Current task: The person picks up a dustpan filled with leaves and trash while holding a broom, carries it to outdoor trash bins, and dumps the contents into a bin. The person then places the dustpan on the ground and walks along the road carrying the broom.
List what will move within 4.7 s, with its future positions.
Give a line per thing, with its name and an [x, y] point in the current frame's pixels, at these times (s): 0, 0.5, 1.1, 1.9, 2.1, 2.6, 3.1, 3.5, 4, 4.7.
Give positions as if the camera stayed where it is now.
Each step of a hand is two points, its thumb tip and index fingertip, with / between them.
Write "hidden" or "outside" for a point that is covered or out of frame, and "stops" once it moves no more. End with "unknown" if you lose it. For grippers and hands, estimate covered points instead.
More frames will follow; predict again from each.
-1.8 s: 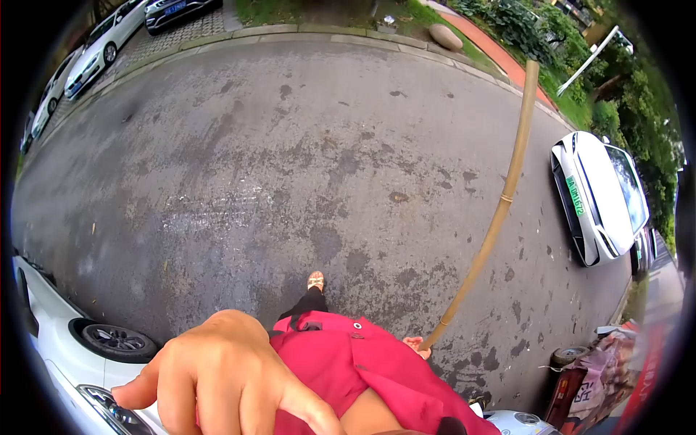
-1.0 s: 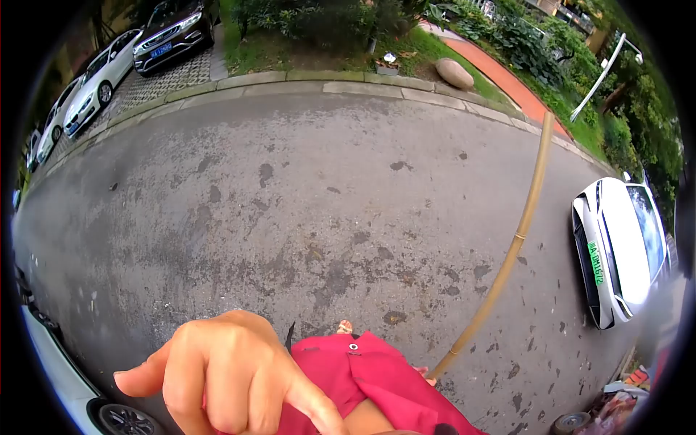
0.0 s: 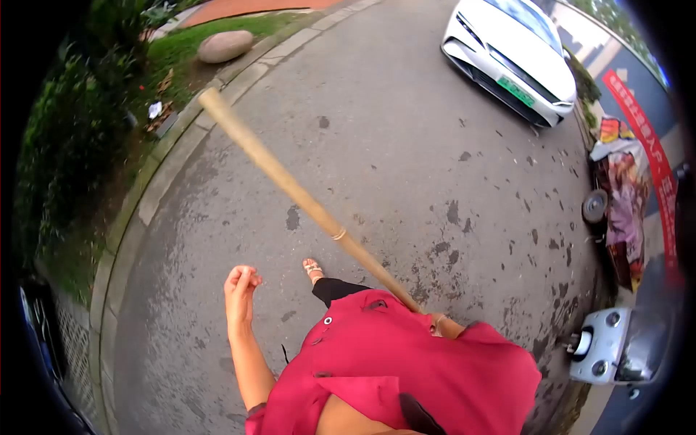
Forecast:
straw broom with bamboo handle: [332, 228] [290, 115] [237, 50] [218, 14] [222, 3] [234, 3] outside outside outside outside
metal dustpan with red handle: [161, 119] [161, 119] [161, 119] [161, 119] [159, 118] [160, 110] [186, 56] [222, 19] [248, 4] [248, 4]
left hand: [247, 269]/[253, 274] [179, 301]/[181, 302] [157, 138]/[157, 139] [141, 88]/[141, 93] [144, 86]/[143, 91] [151, 76]/[150, 76] [176, 18]/[177, 19] outside outside outside
right hand: [423, 311]/[424, 320] [312, 199]/[325, 203] [226, 121]/[232, 124] [198, 62]/[198, 63] [193, 54]/[194, 55] [212, 37]/[213, 38] [250, 22]/[251, 23] [270, 15]/[270, 15] [296, 0]/[297, 1] outside

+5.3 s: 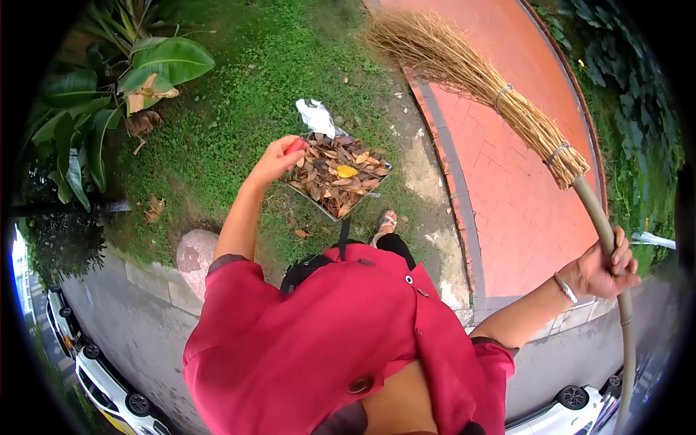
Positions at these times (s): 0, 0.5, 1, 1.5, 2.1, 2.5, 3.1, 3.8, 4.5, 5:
straw broom with bamboo handle: [560, 161] [478, 24] outside hidden hidden hidden hidden hidden hidden hidden
metal dustpan with red handle: [335, 174] [358, 72] [372, 11] outside outside outside outside outside outside outside
left hand: [306, 150]/[306, 146] [312, 59]/[313, 58] [345, 2]/[345, 3] outside outside outside outside outside outside outside
right hand: [638, 284]/[631, 272] [587, 21]/[580, 21] outside unknown

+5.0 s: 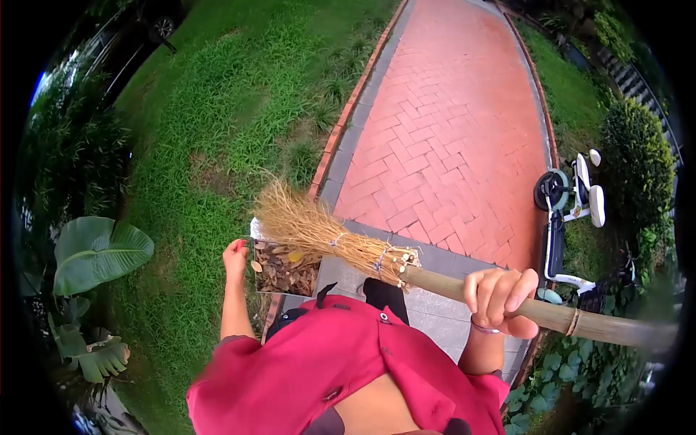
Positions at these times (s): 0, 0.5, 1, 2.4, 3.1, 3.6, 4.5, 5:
straw broom with bamboo handle: [419, 277] [469, 68] outside outside outside outside outside outside
metal dustpan with red handle: [287, 266] [353, 134] [385, 65] outside outside outside outside outside
left hand: [246, 251]/[246, 242] [314, 121]/[309, 116] [356, 49]/[353, 48] outside outside outside outside outside
right hand: [538, 333]/[514, 308] [550, 59]/[537, 53] outside outside outside stops

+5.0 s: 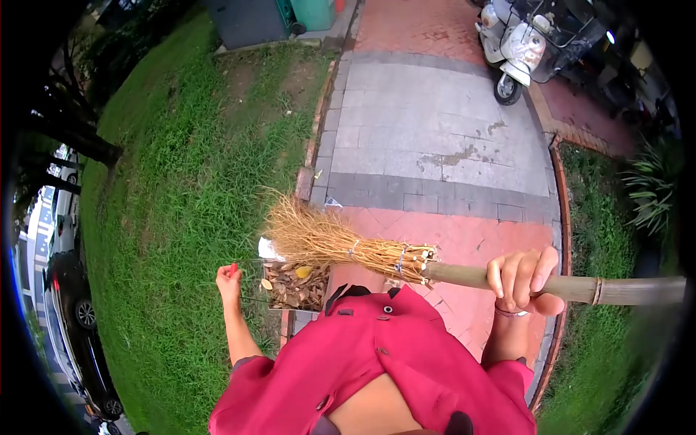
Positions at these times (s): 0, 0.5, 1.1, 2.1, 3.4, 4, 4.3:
straw broom with bamboo handle: [435, 271] [414, 20] outside outside outside outside hidden
metal dustpan with red handle: [296, 283] [322, 141] [337, 33] outside outside outside hidden
left hand: [238, 271]/[233, 268] [280, 125]/[274, 124] [307, 20]/[302, 20] outside outside outside unknown
right hand: [561, 309]/[540, 286] [481, 7]/[465, 8] outside outside outside outside unknown

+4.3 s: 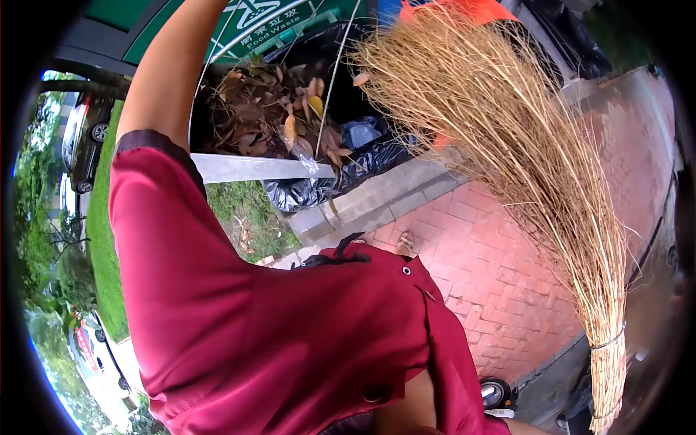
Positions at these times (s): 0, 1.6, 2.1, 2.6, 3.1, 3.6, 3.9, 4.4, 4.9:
straw broom with bamboo handle: hidden [528, 134] [533, 138] [539, 144] [565, 135] [554, 154] [451, 104] [171, 184] [153, 330]
metal dustpan with red handle: hidden [249, 150] [213, 201] [187, 248] [192, 299] [218, 345] [212, 379] [212, 382] [229, 379]

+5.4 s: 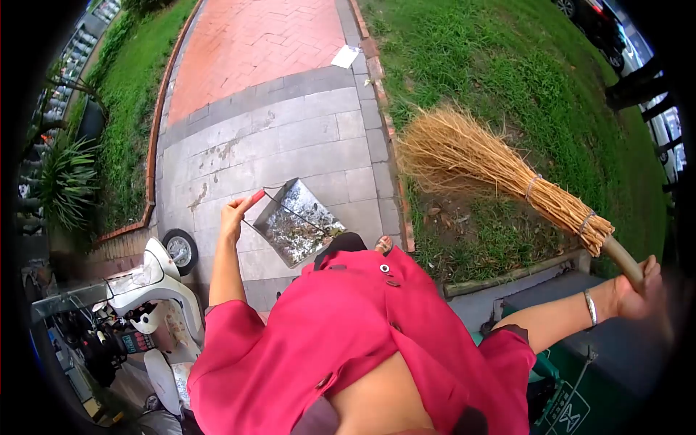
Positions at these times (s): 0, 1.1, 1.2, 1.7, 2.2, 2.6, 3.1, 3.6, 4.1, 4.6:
straw broom with bamboo handle: [533, 190] [391, 147] [394, 154] [379, 131] [402, 51] [394, 3] [373, 10] [373, 10] [338, 24] [350, 27]
metal dustpan with red handle: [297, 222] [287, 152] [285, 154] [269, 161] [287, 113] [311, 60] [304, 47] [299, 47] [298, 47] [288, 54]
printed paper leaflet: [346, 57] [346, 57] [346, 57] [346, 57] [346, 57] [329, 5] [320, 16] [318, 9] stops
left hand: [251, 200]/[250, 203] [260, 162]/[258, 166] [258, 163]/[256, 166] [260, 162]/[259, 166] [268, 114]/[267, 120] [287, 61]/[288, 71] [307, 42]/[304, 51] [304, 42]/[302, 48] [298, 49]/[296, 55] [287, 55]/[285, 62]
right hand: [657, 312]/[651, 293] [421, 195]/[439, 196] [424, 205]/[434, 214] [408, 168]/[408, 175] [430, 84]/[434, 79] [425, 19]/[424, 9] [404, 13]/[396, 7] outside [358, 19]/[362, 26] [371, 23]/[372, 26]

